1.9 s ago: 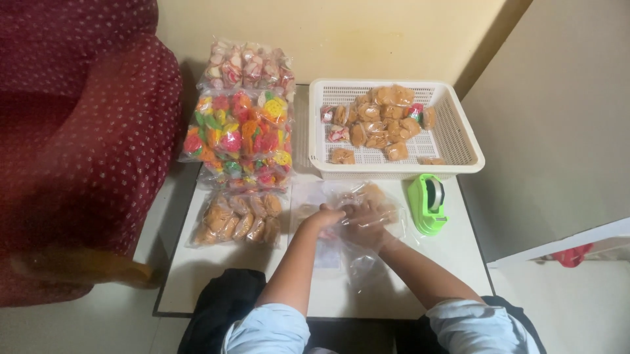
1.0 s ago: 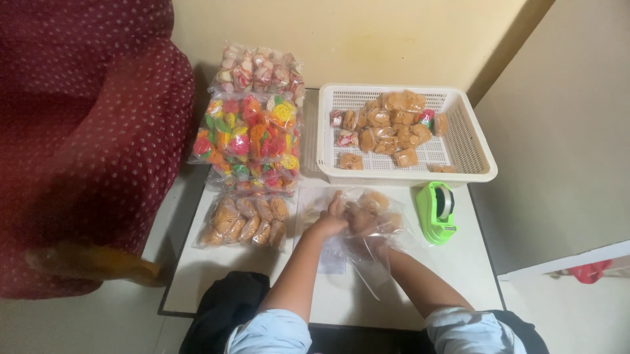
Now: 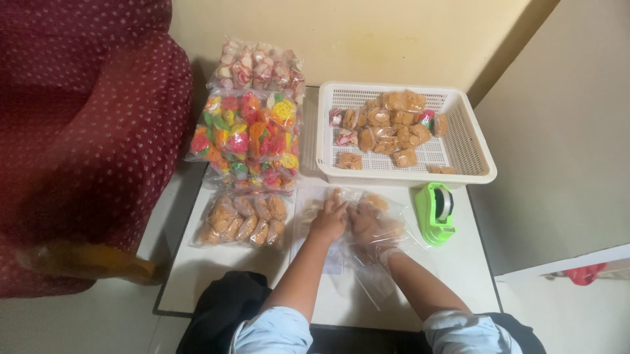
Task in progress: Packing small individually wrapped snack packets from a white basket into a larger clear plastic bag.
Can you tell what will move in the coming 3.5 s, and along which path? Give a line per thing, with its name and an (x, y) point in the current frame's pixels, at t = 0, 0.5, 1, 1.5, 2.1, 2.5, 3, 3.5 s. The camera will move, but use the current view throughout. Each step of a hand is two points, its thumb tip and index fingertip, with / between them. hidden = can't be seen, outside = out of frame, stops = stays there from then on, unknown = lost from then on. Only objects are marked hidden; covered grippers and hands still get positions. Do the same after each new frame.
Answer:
right hand: (348, 222)/(346, 207) (346, 212)/(366, 198) (353, 217)/(370, 203) (354, 219)/(365, 206) (357, 201)/(355, 193) (355, 200)/(357, 193) (397, 222)/(401, 213) (338, 205)/(348, 199)

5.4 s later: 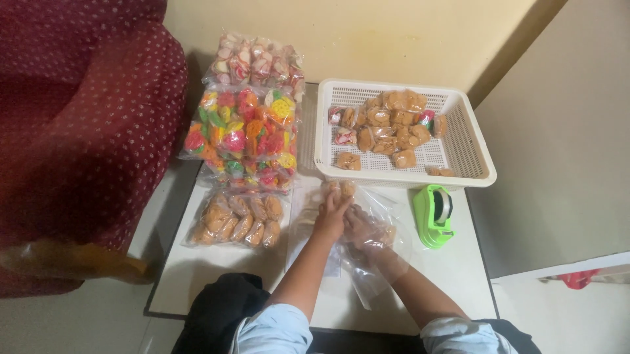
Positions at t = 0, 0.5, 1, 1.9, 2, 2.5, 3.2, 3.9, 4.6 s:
left hand: (342, 218)/(351, 199) (341, 221)/(349, 202) (342, 217)/(350, 203) (340, 218)/(353, 201) (340, 218)/(353, 202) (339, 220)/(352, 202) (340, 219)/(355, 200) (337, 222)/(350, 200) (335, 217)/(329, 192)
right hand: (335, 228)/(337, 209) (336, 229)/(343, 218) (345, 241)/(360, 215) (363, 205)/(371, 205) (360, 209)/(368, 211) (354, 200)/(370, 198) (361, 190)/(375, 200) (355, 194)/(368, 197) (360, 200)/(367, 197)

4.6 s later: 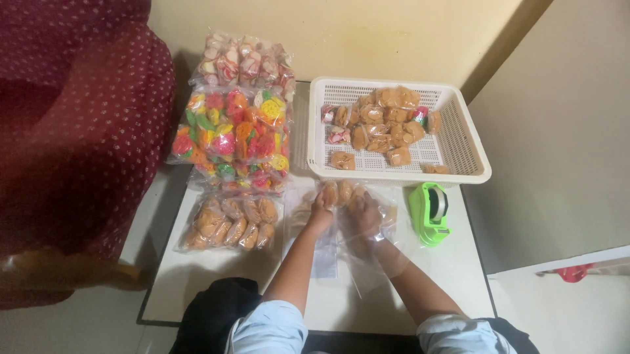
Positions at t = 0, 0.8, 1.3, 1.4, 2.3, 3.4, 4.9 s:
wrapped brown cracker packet: hidden hidden hidden hidden hidden (365, 210) (359, 199)
wrapped brown cracker packet: (389, 214) (389, 214) (389, 214) (389, 214) (389, 214) (389, 214) (379, 199)
left hand: (331, 215)/(324, 189) (329, 215)/(320, 193) (334, 206)/(329, 186) (342, 202)/(341, 184) (351, 211)/(357, 197) (348, 206)/(350, 195) (344, 209)/(349, 196)
right hand: (355, 196)/(362, 193) (356, 208)/(363, 193) (350, 201)/(354, 201) (350, 201)/(354, 200) (351, 205)/(358, 190) (356, 250)/(348, 229) (369, 199)/(365, 200)

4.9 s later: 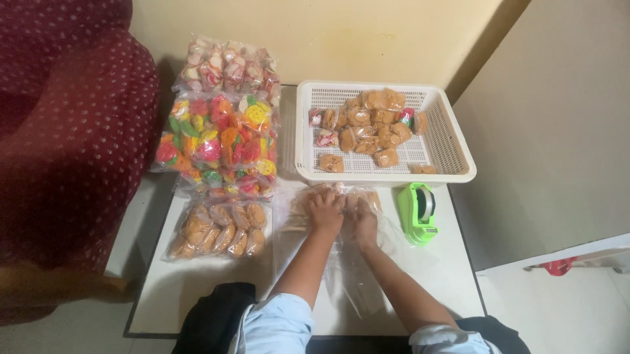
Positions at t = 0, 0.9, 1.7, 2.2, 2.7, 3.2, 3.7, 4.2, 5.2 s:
left hand: (338, 211)/(343, 198) (348, 208)/(356, 202) (344, 213)/(356, 199) (345, 213)/(359, 198) (346, 207)/(353, 191) (328, 217)/(307, 204) (334, 204)/(314, 195) (324, 209)/(310, 188) (320, 210)/(308, 190)
right hand: (362, 200)/(358, 202) (356, 202)/(357, 200) (360, 217)/(358, 202) (369, 215)/(370, 208) (373, 201)/(363, 205) (353, 209)/(365, 205) (355, 213)/(370, 206) (356, 205)/(374, 197) (347, 212)/(358, 202)

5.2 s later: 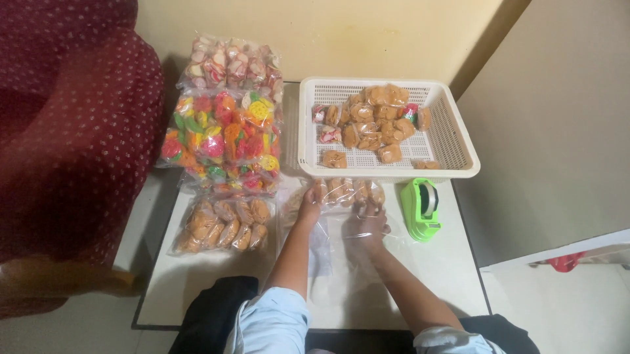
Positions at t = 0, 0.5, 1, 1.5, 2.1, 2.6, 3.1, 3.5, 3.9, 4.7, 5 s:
left hand: (323, 207)/(311, 187) (324, 201)/(310, 195) (324, 199)/(316, 193) (331, 202)/(315, 195) (326, 199)/(316, 189) (331, 194)/(325, 191) (325, 195)/(320, 189) (324, 204)/(314, 192) (319, 205)/(315, 194) (315, 201)/(313, 191) (326, 209)/(313, 202)
right hand: (349, 209)/(360, 199) (344, 224)/(362, 210) (344, 223)/(362, 207) (345, 223)/(357, 200) (339, 239)/(357, 220) (366, 283)/(363, 272) (386, 331)/(375, 320) (341, 162)/(335, 160) (317, 163)/(324, 161) (324, 168)/(329, 159) (332, 151)/(337, 137)

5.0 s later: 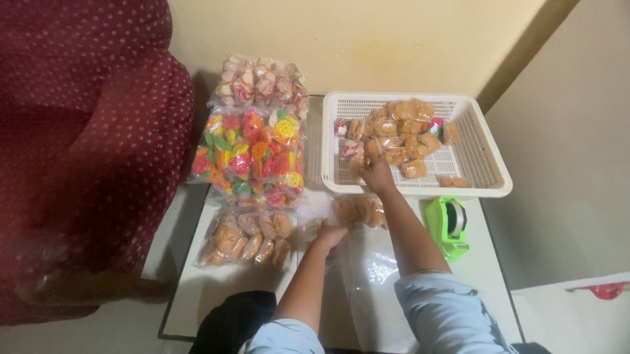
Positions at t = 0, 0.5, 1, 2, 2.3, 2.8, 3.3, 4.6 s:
large clear plastic bag: (370, 261) (381, 254) (387, 247) (388, 250) (389, 244) (388, 237) (384, 243) (375, 237)
wrapped brown cracker packet: (358, 165) (391, 184) (392, 258) (372, 258) (384, 233) (375, 216) hidden hidden
wrapped brown cracker packet: (373, 149) (396, 173) (395, 242) (380, 244) (391, 222) hidden hidden hidden
left hand: (350, 230)/(336, 221) (367, 261)/(338, 238) (370, 211)/(354, 199) (373, 198)/(362, 198) (379, 214)/(363, 191) (369, 202)/(368, 201) (381, 222)/(378, 221) (350, 238)/(347, 231)
right hand: (358, 170)/(363, 156) (399, 188)/(404, 173) (404, 255)/(382, 240) (391, 260)/(368, 237) (389, 237)/(385, 220) (378, 231)/(376, 220) (379, 233)/(379, 230) (363, 231)/(367, 227)

